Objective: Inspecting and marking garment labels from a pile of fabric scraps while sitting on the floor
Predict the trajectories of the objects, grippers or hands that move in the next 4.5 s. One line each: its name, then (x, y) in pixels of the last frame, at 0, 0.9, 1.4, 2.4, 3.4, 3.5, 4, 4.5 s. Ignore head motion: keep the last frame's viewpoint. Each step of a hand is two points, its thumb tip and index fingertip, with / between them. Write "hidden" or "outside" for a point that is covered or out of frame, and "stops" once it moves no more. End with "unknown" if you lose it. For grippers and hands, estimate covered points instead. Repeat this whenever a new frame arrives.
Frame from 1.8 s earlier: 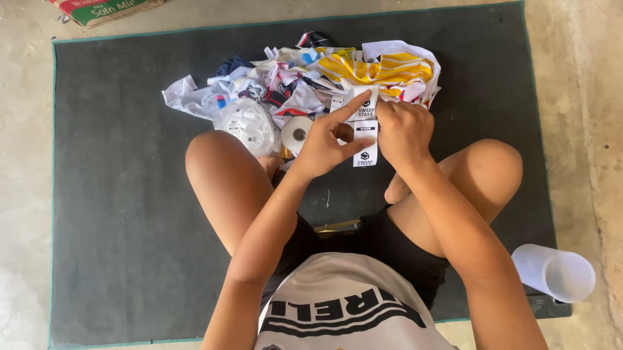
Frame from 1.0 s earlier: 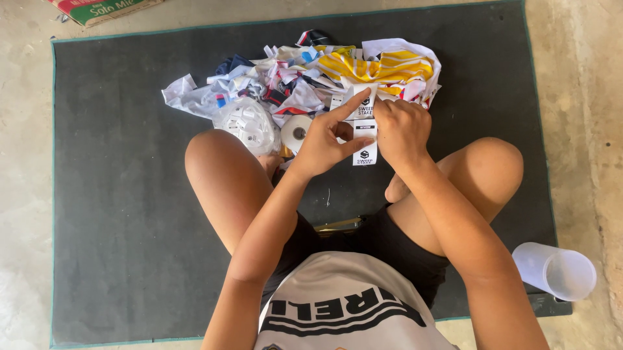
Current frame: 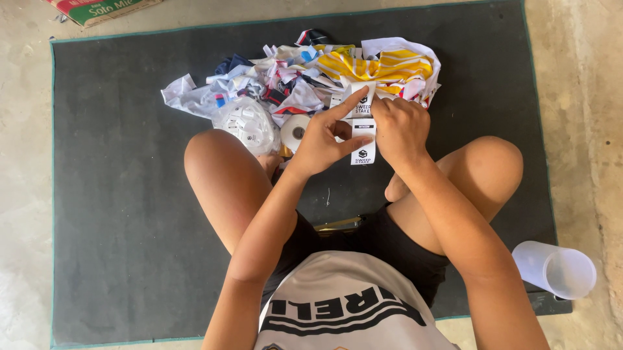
small thread snips: hidden (414, 87) (414, 86) (392, 105) (418, 89) (417, 90) (427, 100) (433, 97)
clear plastic bag of cut labels: (245, 126) (245, 126) (245, 126) (245, 126) (245, 126) (245, 126) (233, 114) (229, 86)
white Sweep Stake label ribbon with roll: (363, 127) (345, 109) (346, 111) (352, 116) (359, 117) (352, 115) stops
left hand: (368, 140)/(366, 89) (308, 114)/(290, 78) (229, 130)/(228, 134) (347, 130)/(338, 85) (290, 110)/(283, 108) (281, 119)/(272, 117) (275, 136)/(262, 127) (220, 90)/(212, 66)
right hand: (385, 105)/(379, 117) (384, 90)/(376, 85) (383, 85)/(376, 85) (363, 112)/(360, 110) (386, 91)/(382, 93) (384, 93)/(380, 96) (392, 104)/(384, 105) (396, 102)/(389, 102)

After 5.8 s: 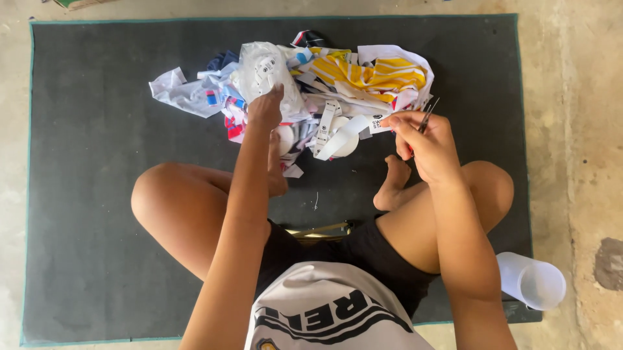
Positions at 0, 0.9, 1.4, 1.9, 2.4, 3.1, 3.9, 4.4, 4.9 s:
small thread snips: (426, 117) (431, 112) (432, 125) (432, 127) (432, 132) (429, 134) (423, 130) (423, 123) (385, 115)
clear plastic bag of cut labels: (265, 76) (280, 90) (280, 87) (279, 86) (284, 100) (285, 103) (281, 93) (284, 88) (279, 101)
left hand: (273, 113)/(281, 86) (311, 131)/(314, 96) (269, 84)/(257, 92) (268, 74)/(249, 80) (300, 146)/(295, 129) (269, 113)/(242, 98) (299, 119)/(286, 108) (320, 100)/(307, 87) (346, 118)/(345, 98)
right hand: (393, 120)/(387, 119) (396, 118)/(390, 117) (396, 124)/(389, 122) (395, 127)/(388, 127) (394, 131)/(386, 131) (395, 135)/(386, 136) (387, 132)/(380, 132) (387, 124)/(381, 119) (355, 119)/(352, 118)

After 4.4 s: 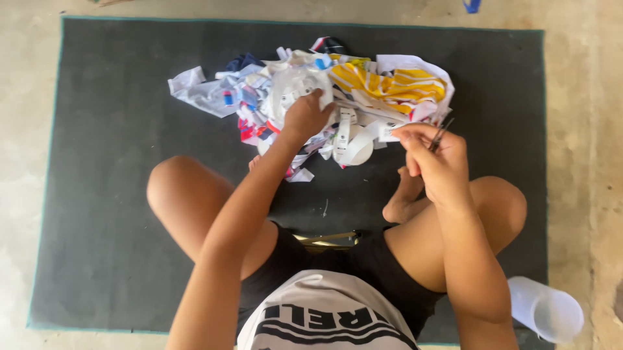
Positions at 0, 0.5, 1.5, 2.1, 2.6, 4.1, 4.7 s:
small thread snips: (439, 136) (399, 126) (402, 129) (388, 128) (398, 137) (386, 137) (381, 135)
clear plastic bag of cut labels: (298, 92) (296, 105) stops
white Sweep Stake label ribbon with roll: (366, 138) (354, 140) (336, 122) (349, 125) (355, 122) (362, 141) (362, 139)
left hand: (333, 107)/(321, 93) (360, 127)/(359, 106) (344, 121)/(342, 95) (355, 147)/(356, 91) (361, 148)/(360, 93) (367, 169)/(374, 108) (364, 163)/(370, 109)
right hand: (402, 134)/(396, 129) (369, 128)/(365, 126) (375, 134)/(373, 128) (386, 125)/(390, 116) (369, 141)/(363, 139) (383, 119)/(391, 119) (384, 124)/(385, 116)

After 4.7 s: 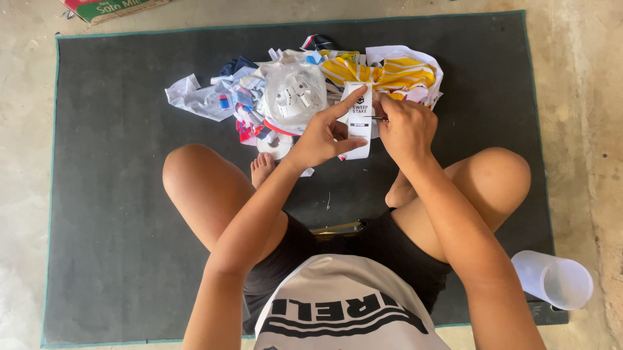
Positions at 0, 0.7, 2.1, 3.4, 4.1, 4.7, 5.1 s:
small thread snips: (378, 118) (375, 117) (374, 116) hidden hidden (368, 118) (400, 105)
right hand: (379, 107)/(379, 99) (378, 102)/(380, 95) (376, 101)/(380, 95) (382, 110)/(378, 113) (379, 110)/(376, 102) (382, 108)/(379, 103) (374, 107)/(370, 100)

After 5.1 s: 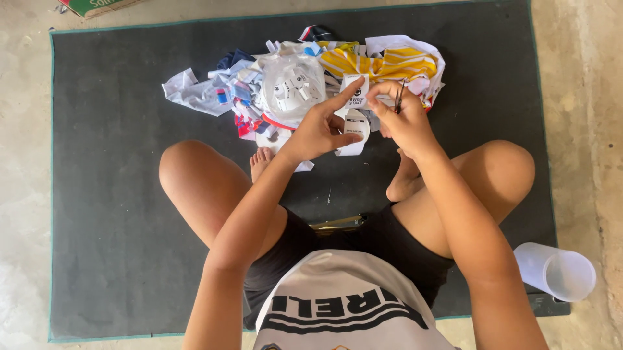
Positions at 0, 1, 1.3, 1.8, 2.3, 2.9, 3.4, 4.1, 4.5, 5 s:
small thread snips: (399, 98) (431, 89) (426, 91) (396, 109) (378, 126) (388, 158) (376, 173) (413, 107) (403, 113) (385, 130)
white Sweep Stake label ribbon with roll: (355, 117) (364, 100) (361, 102) (357, 121) (346, 123) (360, 136) (367, 126) (364, 115) (359, 117) (348, 119)
left hand: (360, 138)/(362, 77) (286, 80)/(280, 65) (318, 82)/(312, 59) (364, 134)/(366, 88) (346, 107)/(355, 82) (364, 107)/(373, 80) (376, 93)/(387, 52) (363, 109)/(356, 70) (359, 120)/(369, 94) (349, 108)/(355, 76)
right hand: (372, 100)/(368, 94) (398, 85)/(389, 87) (393, 88)/(385, 89) (367, 112)/(361, 111) (356, 142)/(354, 142) (369, 181)/(370, 182) (366, 194)/(369, 191) (381, 111)/(373, 112) (373, 122)/(364, 119) (358, 146)/(352, 146)

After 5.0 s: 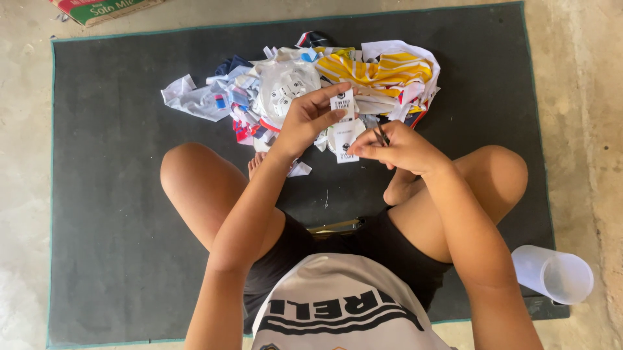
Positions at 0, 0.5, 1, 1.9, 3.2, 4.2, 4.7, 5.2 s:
small thread snips: (381, 135) (383, 134) (385, 127) (374, 109) (368, 123) hidden hidden hidden
white Sweep Stake label ribbon with roll: (344, 124) (339, 110) (331, 102) (347, 114) (354, 125) (355, 127) (355, 127) (359, 132)
left hand: (344, 114)/(350, 84) (340, 120)/(337, 73) (337, 115)/(330, 66) (353, 137)/(354, 85) (357, 140)/(360, 87) (357, 142)/(360, 85) (357, 142)/(360, 86) (361, 146)/(366, 91)
right hand: (354, 151)/(348, 151) (361, 149)/(355, 140) (365, 135)/(365, 131) (379, 110)/(378, 103) (374, 118)/(373, 117) (374, 115)/(373, 122) stops

